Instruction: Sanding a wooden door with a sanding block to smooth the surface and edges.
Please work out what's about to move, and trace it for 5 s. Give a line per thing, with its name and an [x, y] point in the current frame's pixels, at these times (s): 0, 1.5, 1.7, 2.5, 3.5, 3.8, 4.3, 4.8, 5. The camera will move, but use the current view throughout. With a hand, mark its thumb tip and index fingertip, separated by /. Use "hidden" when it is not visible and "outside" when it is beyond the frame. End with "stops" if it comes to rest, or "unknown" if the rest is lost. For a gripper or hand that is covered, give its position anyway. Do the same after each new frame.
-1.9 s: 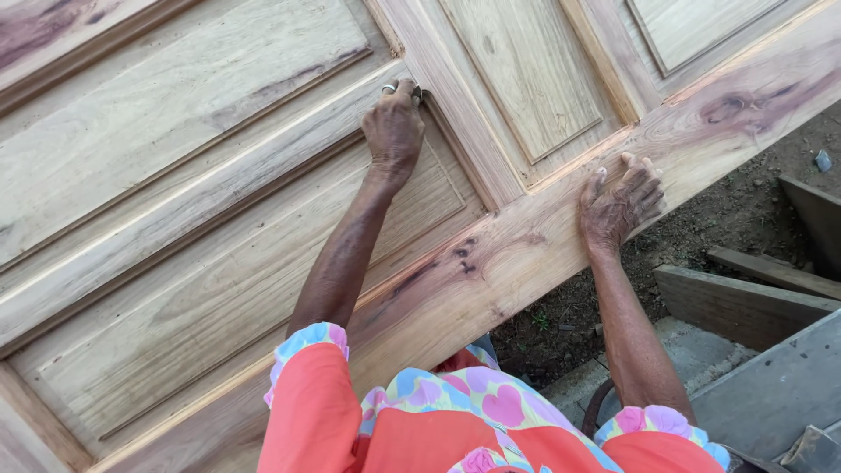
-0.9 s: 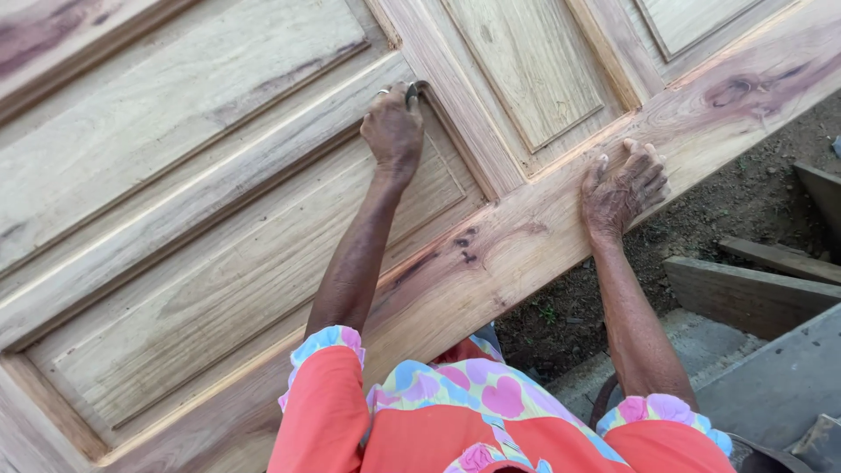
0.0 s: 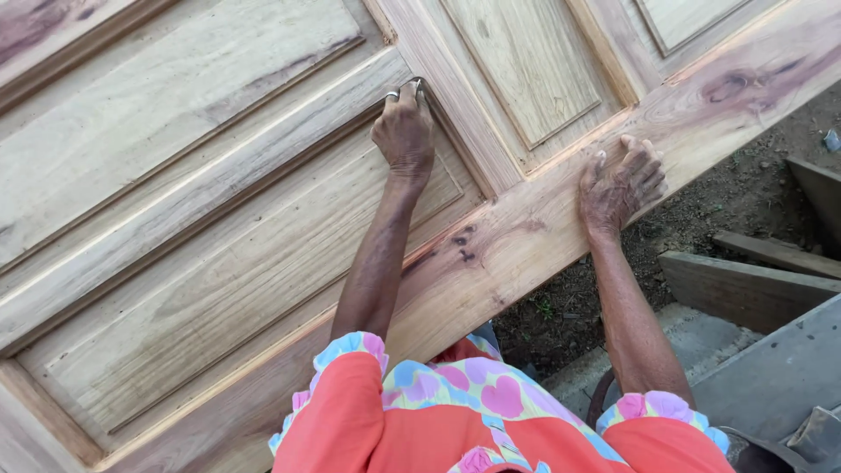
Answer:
small dark gray sanding block: [415, 87] [409, 98] [428, 134] [387, 132] [458, 177] [456, 184] [451, 189] [435, 184] [443, 195]
left hand: [421, 87]/[415, 86] [419, 104]/[422, 101] [435, 129]/[435, 129] [426, 118]/[421, 105] [482, 204]/[489, 201] [481, 197]/[490, 193] [487, 199]/[488, 203] [492, 191]/[486, 195] [488, 192]/[488, 188]
right hand: [598, 155]/[631, 140] [594, 158]/[638, 143] [593, 155]/[624, 140] [593, 150]/[629, 134] [601, 150]/[655, 137] [598, 152]/[642, 139] [595, 150]/[641, 135] [592, 148]/[644, 132] [596, 144]/[647, 130]

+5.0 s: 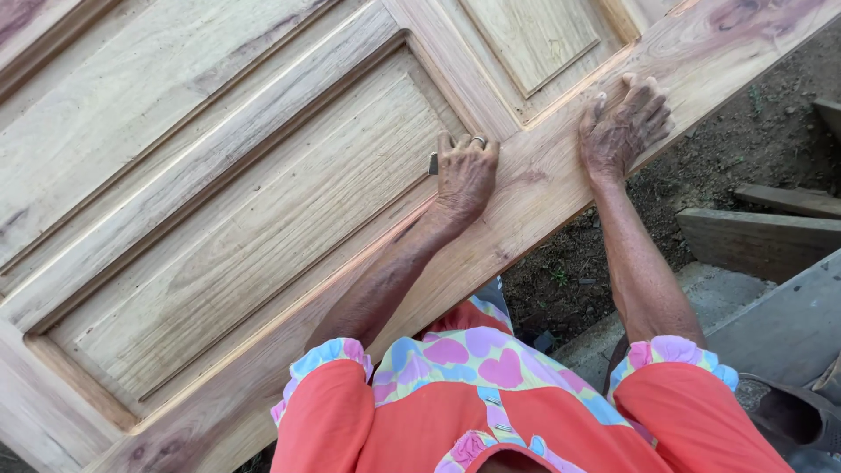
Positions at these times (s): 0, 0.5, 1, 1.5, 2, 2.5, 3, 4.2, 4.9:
small dark gray sanding block: [438, 162] [472, 143] [435, 163] [442, 177] [441, 127] [410, 115] [381, 130] [369, 127] [382, 71]
left hand: [483, 156]/[483, 152] [464, 149]/[467, 150] [488, 155]/[483, 163] [490, 157]/[489, 155] [469, 132]/[468, 126] [446, 134]/[457, 136] [386, 134]/[397, 125] [193, 386]/[173, 400] [170, 416]/[152, 443]
right hand: [597, 100]/[651, 81] [595, 107]/[648, 88] [595, 101]/[645, 80] [598, 104]/[640, 85] [604, 105]/[646, 87] [614, 105]/[667, 88] [605, 100]/[663, 83] [378, 140]/[371, 107] [404, 92]/[374, 63]

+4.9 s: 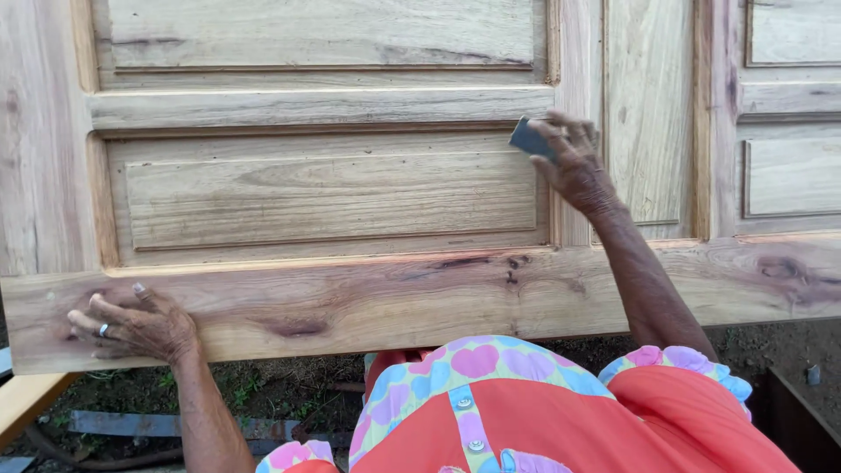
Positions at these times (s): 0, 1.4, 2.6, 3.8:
small dark gray sanding block: [531, 137] [478, 116] [419, 113] hidden
left hand: [136, 284]/[92, 297] [126, 281]/[73, 304] [139, 291]/[84, 310] [143, 310]/[92, 330]
right hand: [533, 161]/[531, 127] [481, 124]/[473, 114] [430, 125]/[422, 111] [109, 161]/[96, 158]

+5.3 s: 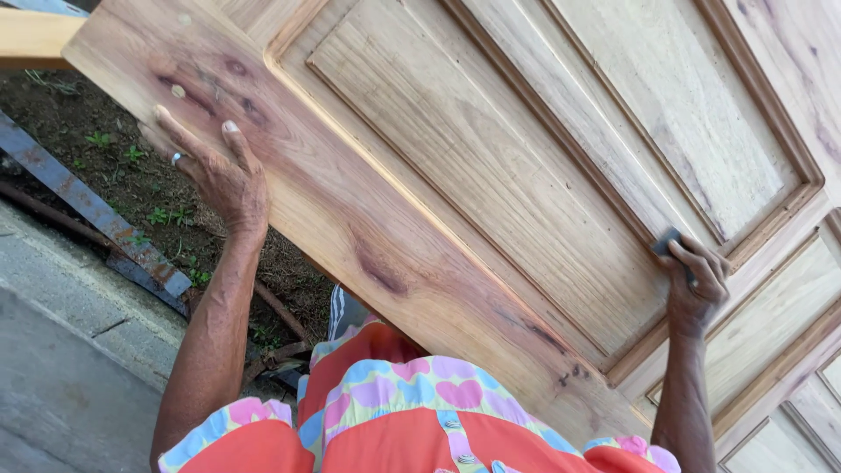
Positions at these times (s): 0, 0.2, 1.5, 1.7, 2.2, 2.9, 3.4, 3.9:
small dark gray sanding block: [669, 243] [646, 209] [491, 26] outside [684, 240] [603, 127] outside [525, 19]
left hand: [228, 127]/[154, 115] [230, 123]/[156, 111] [232, 131]/[155, 125] [239, 129]/[162, 121] [245, 121]/[169, 110] [245, 125]/[169, 119] [250, 120]/[173, 112] [268, 108]/[194, 94]
right hand: [658, 251]/[669, 244] [645, 222]/[655, 214] outside [467, 12]/outside [680, 251]/[686, 242] [592, 143]/[594, 119] [493, 6]/outside [514, 41]/[505, 11]

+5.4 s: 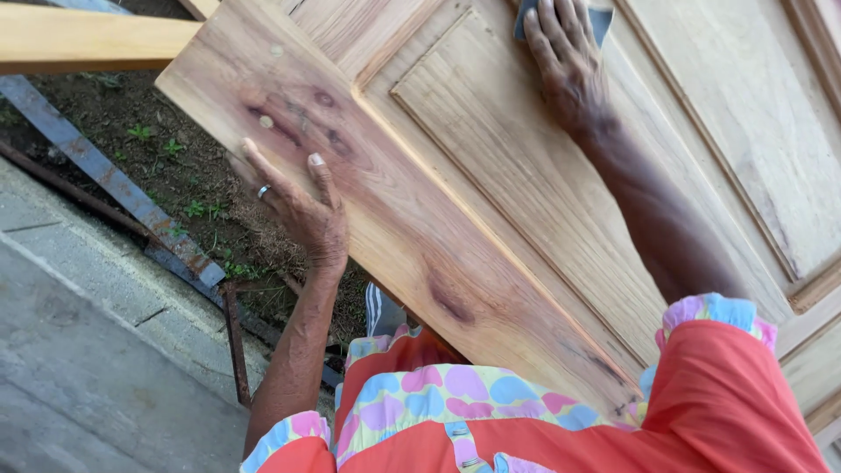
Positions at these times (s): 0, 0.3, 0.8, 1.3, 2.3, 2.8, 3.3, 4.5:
small dark gray sanding block: [561, 21] [621, 123] [707, 267] [741, 309] [561, 90] [579, 97] [773, 391] [635, 183]
left hand: [314, 155]/[242, 144] [314, 154]/[244, 143] [309, 168]/[247, 155] [297, 180]/[236, 169] [325, 182]/[264, 178] [322, 183]/[264, 177] [308, 187]/[267, 182] [300, 206]/[242, 198]
right hand: [549, 46]/[534, 15] [554, 73]/[534, 48] [703, 283]/[696, 268] [735, 318]/[730, 310] [567, 92]/[554, 79] [573, 123]/[576, 104] [757, 399]/[777, 388] [607, 196]/[638, 158]

